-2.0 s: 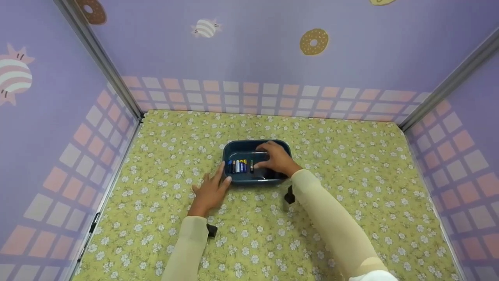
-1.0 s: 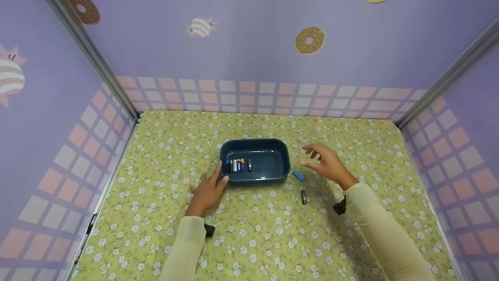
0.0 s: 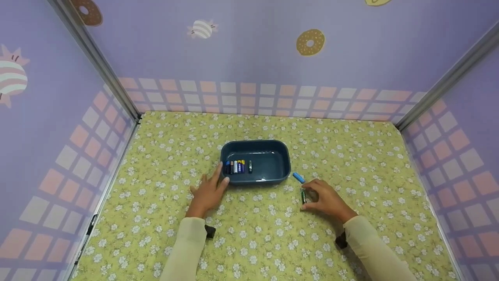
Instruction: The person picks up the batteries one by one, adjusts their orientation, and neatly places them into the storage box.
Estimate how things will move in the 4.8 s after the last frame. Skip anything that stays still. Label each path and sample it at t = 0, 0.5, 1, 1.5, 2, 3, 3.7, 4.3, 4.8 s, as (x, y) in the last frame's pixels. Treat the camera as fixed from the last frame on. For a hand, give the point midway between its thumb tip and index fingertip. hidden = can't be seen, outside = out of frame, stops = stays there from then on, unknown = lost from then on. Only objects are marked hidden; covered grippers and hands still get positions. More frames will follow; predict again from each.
dark green and black battery: (303, 197) (304, 198) (303, 196) (300, 186) (294, 168) (262, 155) (253, 159) (252, 163) (251, 164)
right hand: (298, 194) (298, 198) (297, 195) (295, 184) (289, 167) (256, 153) (248, 158) (246, 164) (244, 165)

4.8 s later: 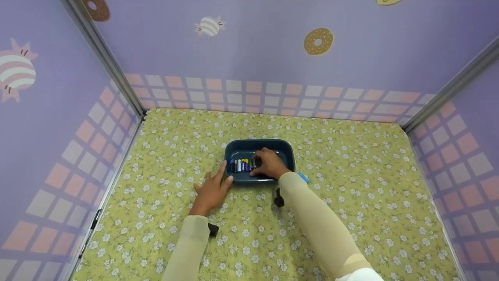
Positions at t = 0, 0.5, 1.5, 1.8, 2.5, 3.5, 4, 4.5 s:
right hand: (248, 164) (248, 164) (256, 149) (273, 139) (300, 156) (297, 177) (298, 176) (300, 174)

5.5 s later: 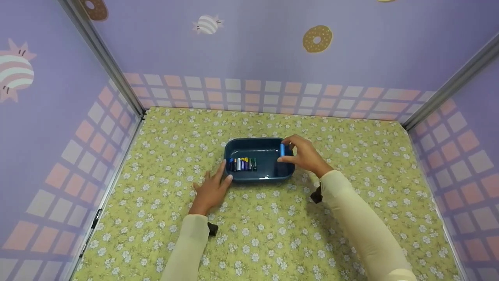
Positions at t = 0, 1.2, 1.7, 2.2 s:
light blue battery: (282, 150) (261, 158) (258, 161) (256, 163)
right hand: (277, 149) (255, 158) (253, 162) (252, 163)

